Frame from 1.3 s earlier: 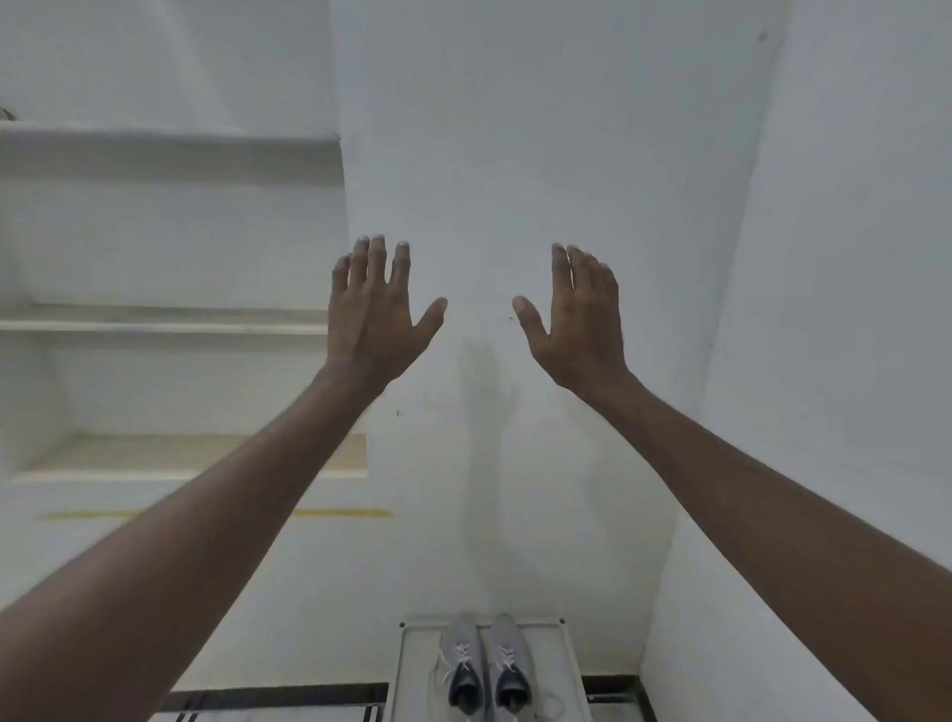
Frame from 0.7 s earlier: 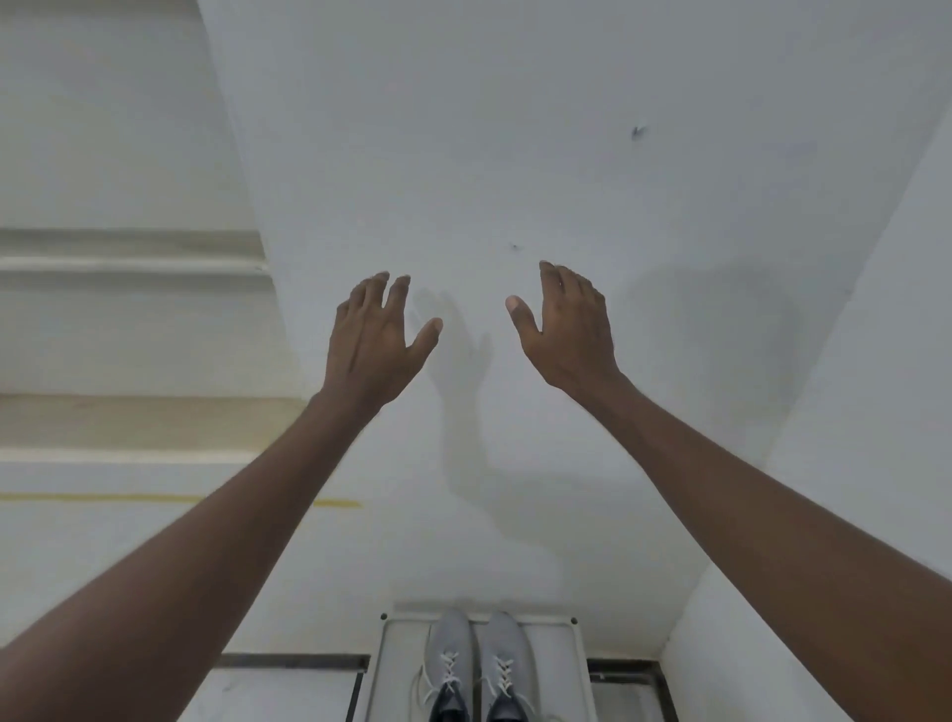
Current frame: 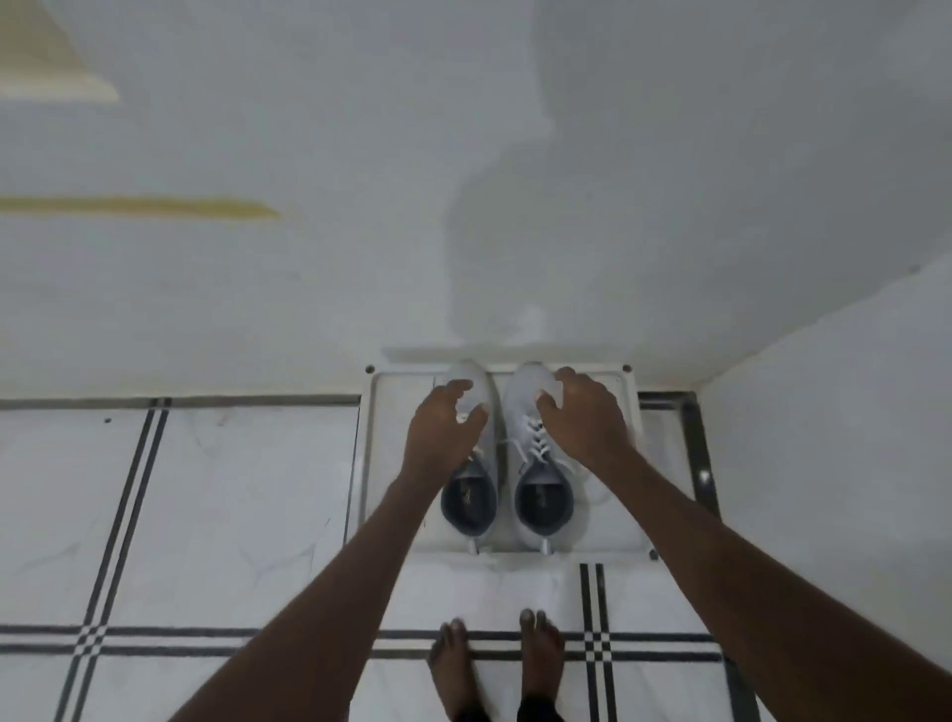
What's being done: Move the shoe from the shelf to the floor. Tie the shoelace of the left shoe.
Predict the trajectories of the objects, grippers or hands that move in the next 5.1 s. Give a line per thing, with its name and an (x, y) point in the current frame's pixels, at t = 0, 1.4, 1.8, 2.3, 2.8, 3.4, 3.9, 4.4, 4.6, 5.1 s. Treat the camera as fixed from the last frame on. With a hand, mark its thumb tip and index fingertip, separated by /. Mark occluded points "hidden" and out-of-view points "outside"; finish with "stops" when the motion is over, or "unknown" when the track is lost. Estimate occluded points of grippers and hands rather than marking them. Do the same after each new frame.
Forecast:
grey sneaker with white laces: (472, 451) (459, 581) (446, 721) (453, 649) (439, 647) (412, 646) (412, 648) (416, 656) (415, 662) (418, 646)
grey sneaker with white laces: (540, 451) (543, 573) (526, 701) (504, 638) stops
left hand: (484, 408)/(470, 387) (426, 647)/(425, 642) outside (434, 694)/(437, 676) (422, 686)/(425, 672) (400, 655)/(400, 652) (399, 666)/(393, 661) (403, 665)/(398, 668) (414, 664)/(392, 671) (418, 659)/(408, 651)
right hand: (544, 391)/(560, 377) (575, 670)/(575, 670) outside (521, 703)/(520, 702) (506, 681)/(514, 657) (423, 651)/(422, 652) (411, 660)/(411, 658) (408, 657)/(399, 658) (413, 656)/(398, 651) (435, 643)/(426, 631)

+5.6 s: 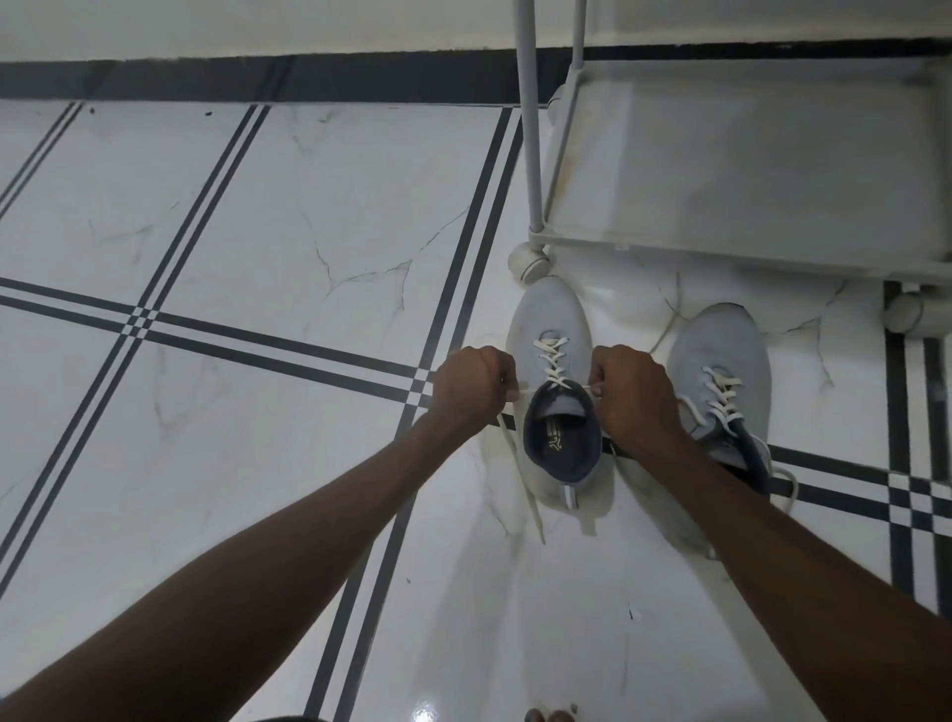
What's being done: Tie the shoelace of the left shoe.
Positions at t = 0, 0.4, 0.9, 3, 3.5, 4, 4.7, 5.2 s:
left hand: (501, 392)/(509, 396) (494, 391)/(498, 395) (532, 342)/(532, 329) (484, 388)/(481, 383) (485, 388)/(483, 384) (479, 379)/(474, 379) (522, 390)/(520, 387) (494, 401)/(502, 399)
right hand: (615, 392)/(600, 385) (620, 398)/(601, 390) (586, 347)/(588, 358) (639, 349)/(630, 354) (630, 328)/(642, 339) (639, 322)/(658, 338) (565, 383)/(557, 383) (586, 381)/(580, 380)

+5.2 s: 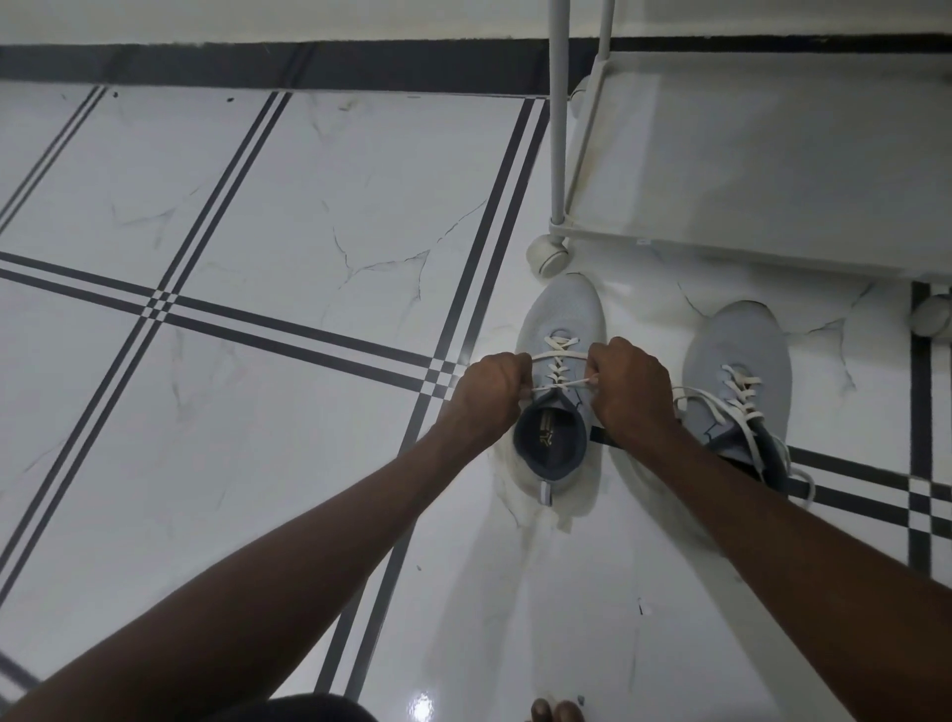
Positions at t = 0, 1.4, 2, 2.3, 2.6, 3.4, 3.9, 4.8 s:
left hand: (511, 392)/(520, 391) (540, 368)/(546, 362) (550, 364)/(560, 372) (554, 378)/(549, 373) (553, 369)/(541, 364) (517, 405)/(522, 404) (533, 387)/(535, 403) (562, 412)/(547, 437)
right hand: (605, 375)/(599, 373) (558, 365)/(550, 352) (560, 381)/(573, 357) (570, 378)/(579, 362) (573, 370)/(566, 367) (590, 380)/(590, 382) (579, 361)/(581, 367) (565, 349)/(583, 361)

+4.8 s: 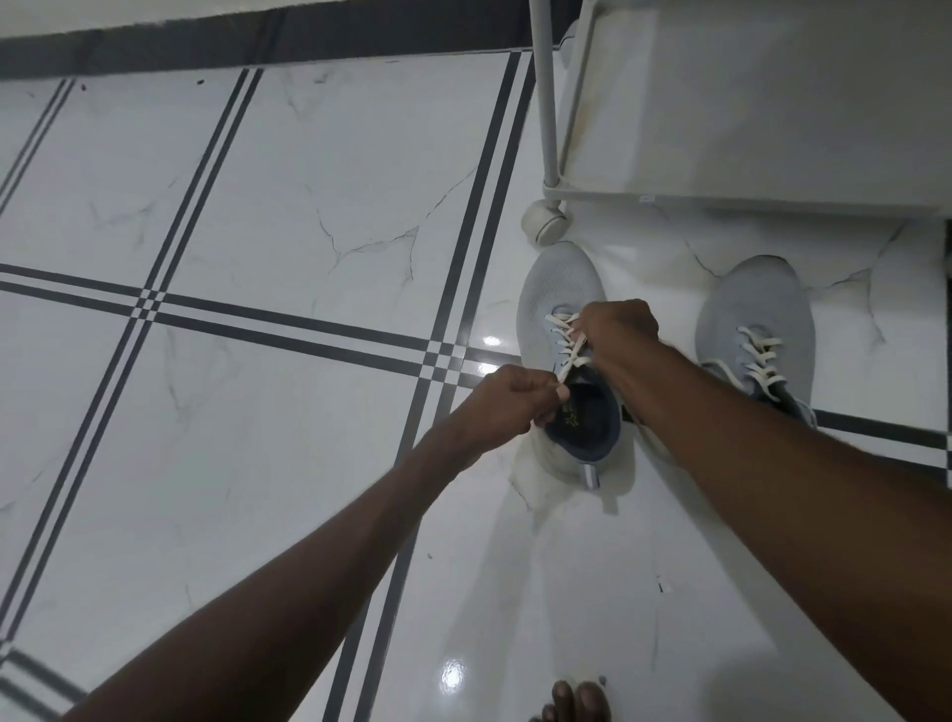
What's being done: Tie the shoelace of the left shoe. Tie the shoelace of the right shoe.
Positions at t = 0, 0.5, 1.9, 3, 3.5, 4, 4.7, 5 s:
grey sneaker with white laces: (757, 371) (757, 371) (766, 393) (763, 362) (779, 364) (769, 362) (763, 368) (765, 379)
left hand: (565, 389)/(550, 418) (524, 364)/(522, 364) (730, 389)/(743, 374) (729, 342)/(720, 345) (743, 314)/(749, 303) (708, 331)/(704, 343) (722, 367)/(715, 364) (697, 373)/(693, 372)
right hand: (566, 322)/(586, 333) (582, 321)/(578, 326) (824, 417)/(803, 398) (853, 353)/(845, 357) (838, 326)/(872, 306) (875, 331)/(864, 310) (804, 385)/(805, 388) (830, 400)/(831, 396)

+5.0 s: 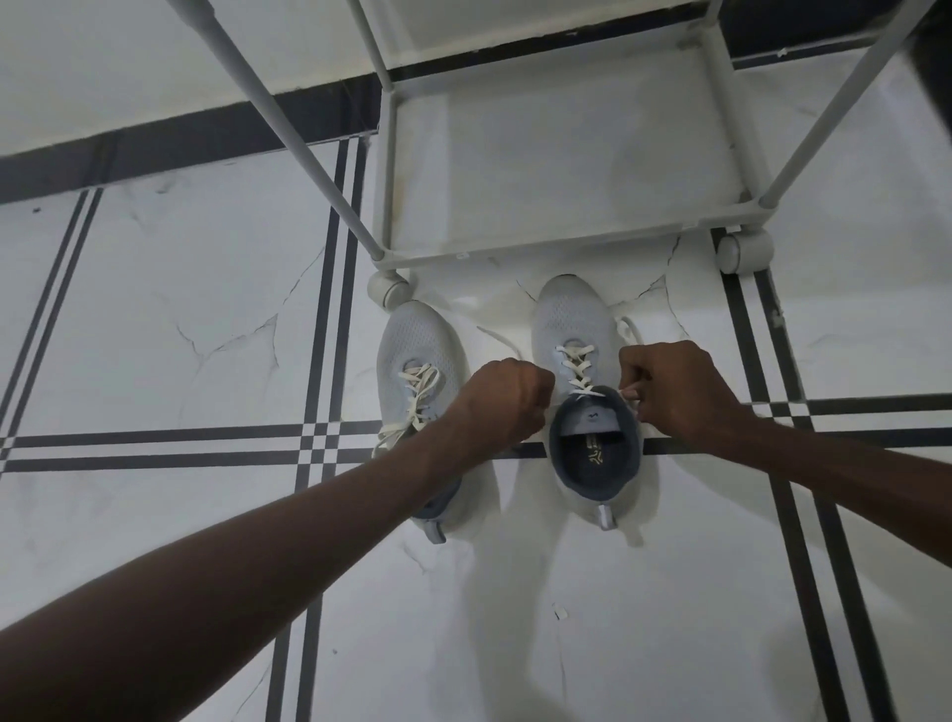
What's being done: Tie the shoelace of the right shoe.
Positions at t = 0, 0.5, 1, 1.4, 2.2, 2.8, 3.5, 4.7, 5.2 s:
left hand: (530, 404)/(530, 403) (516, 372)/(526, 368) (574, 348)/(567, 343) (598, 362)/(598, 374) (566, 338)/(569, 333) (510, 371)/(515, 380) (565, 408)/(558, 389) (559, 393)/(547, 408) (586, 365)/(588, 363)
right hand: (642, 401)/(634, 400) (642, 347)/(656, 330) (596, 342)/(604, 348) (584, 315)/(584, 311) (581, 350)/(572, 365) (654, 313)/(658, 329) (602, 390)/(584, 379) (630, 402)/(641, 418) (612, 387)/(604, 379)

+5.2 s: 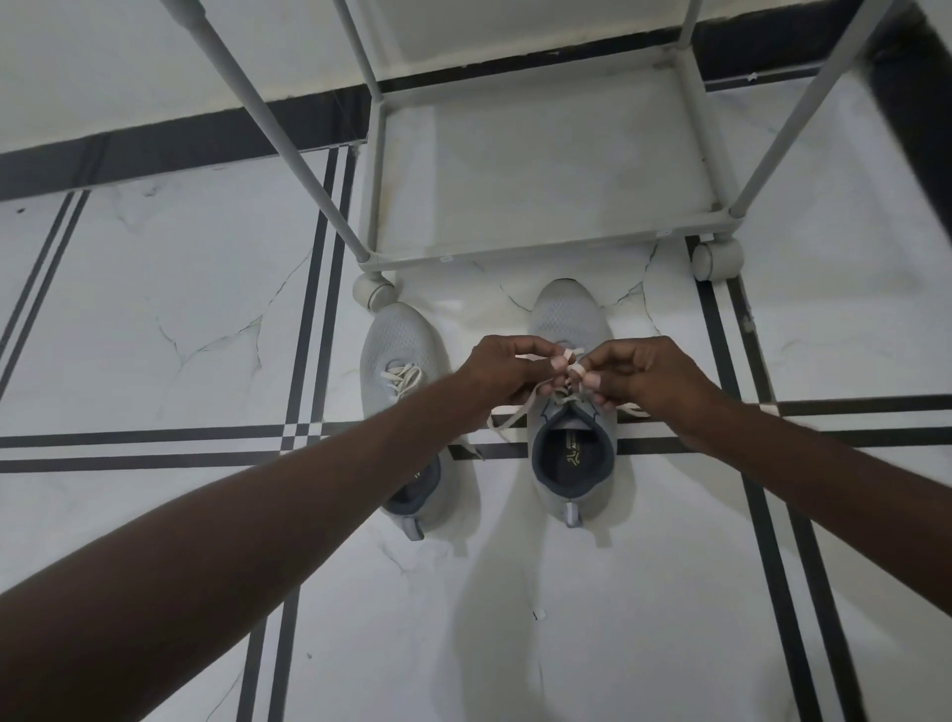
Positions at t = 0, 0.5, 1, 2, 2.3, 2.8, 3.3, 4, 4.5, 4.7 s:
left hand: (564, 362)/(566, 362) (550, 378)/(552, 363) (546, 375)/(558, 375) (565, 377)/(553, 377) (564, 357)/(554, 352) (551, 380)/(541, 380) (518, 393)/(504, 403) (503, 425)/(489, 435) (497, 410)/(490, 416) (517, 419)/(495, 388)
right hand: (588, 385)/(581, 377) (578, 380)/(564, 362) (572, 380)/(556, 354) (576, 385)/(574, 368) (576, 365)/(558, 364) (577, 370)/(576, 364) (595, 379)/(608, 380) (610, 378)/(619, 378) (587, 374)/(604, 360) (574, 391)/(635, 373)

